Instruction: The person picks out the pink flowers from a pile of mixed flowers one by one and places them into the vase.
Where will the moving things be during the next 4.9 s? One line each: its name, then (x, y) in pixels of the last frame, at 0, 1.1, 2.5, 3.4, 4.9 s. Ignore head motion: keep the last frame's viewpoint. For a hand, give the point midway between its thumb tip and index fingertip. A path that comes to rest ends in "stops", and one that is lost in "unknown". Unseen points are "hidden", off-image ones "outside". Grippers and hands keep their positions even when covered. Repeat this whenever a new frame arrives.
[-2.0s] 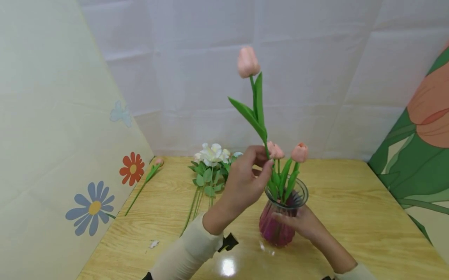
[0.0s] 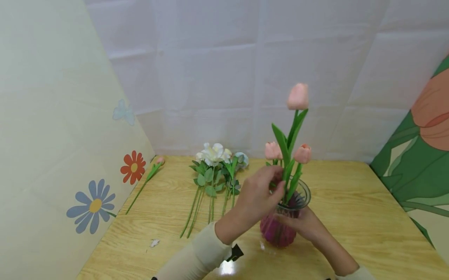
pink tulip: (289, 152) (293, 177) (302, 194) stops
left hand: (293, 179) (294, 185) (271, 188) (232, 189) (175, 189)

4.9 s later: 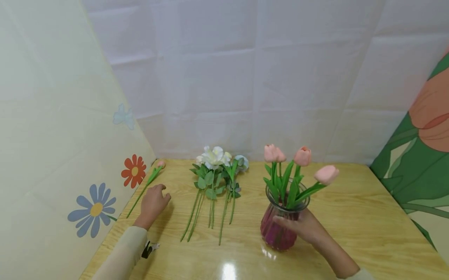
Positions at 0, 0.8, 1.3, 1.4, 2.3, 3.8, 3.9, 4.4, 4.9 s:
left hand: (176, 192) (162, 192) (157, 192) (157, 192) (153, 194) (154, 195) (153, 195) (153, 194) (156, 189)

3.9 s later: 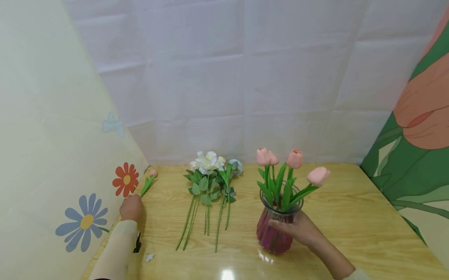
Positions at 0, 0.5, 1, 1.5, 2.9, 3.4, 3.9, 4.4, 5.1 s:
pink tulip: (142, 194) (141, 191) (143, 185) (147, 180) (153, 169) (157, 165) (163, 162) (168, 160) (177, 156)
left hand: (147, 204) (146, 203) (149, 197) (154, 194) (161, 181) (166, 178) (173, 175) (179, 173) (189, 172)

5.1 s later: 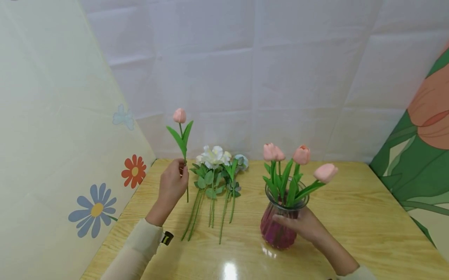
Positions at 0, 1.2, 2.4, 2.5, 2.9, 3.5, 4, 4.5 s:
pink tulip: (184, 149) (204, 142) (235, 129) (238, 128) (247, 125) (264, 131) (279, 143) (286, 152)
left hand: (196, 165) (217, 162) (252, 152) (255, 151) (265, 150) (281, 153) (291, 166) (295, 173)

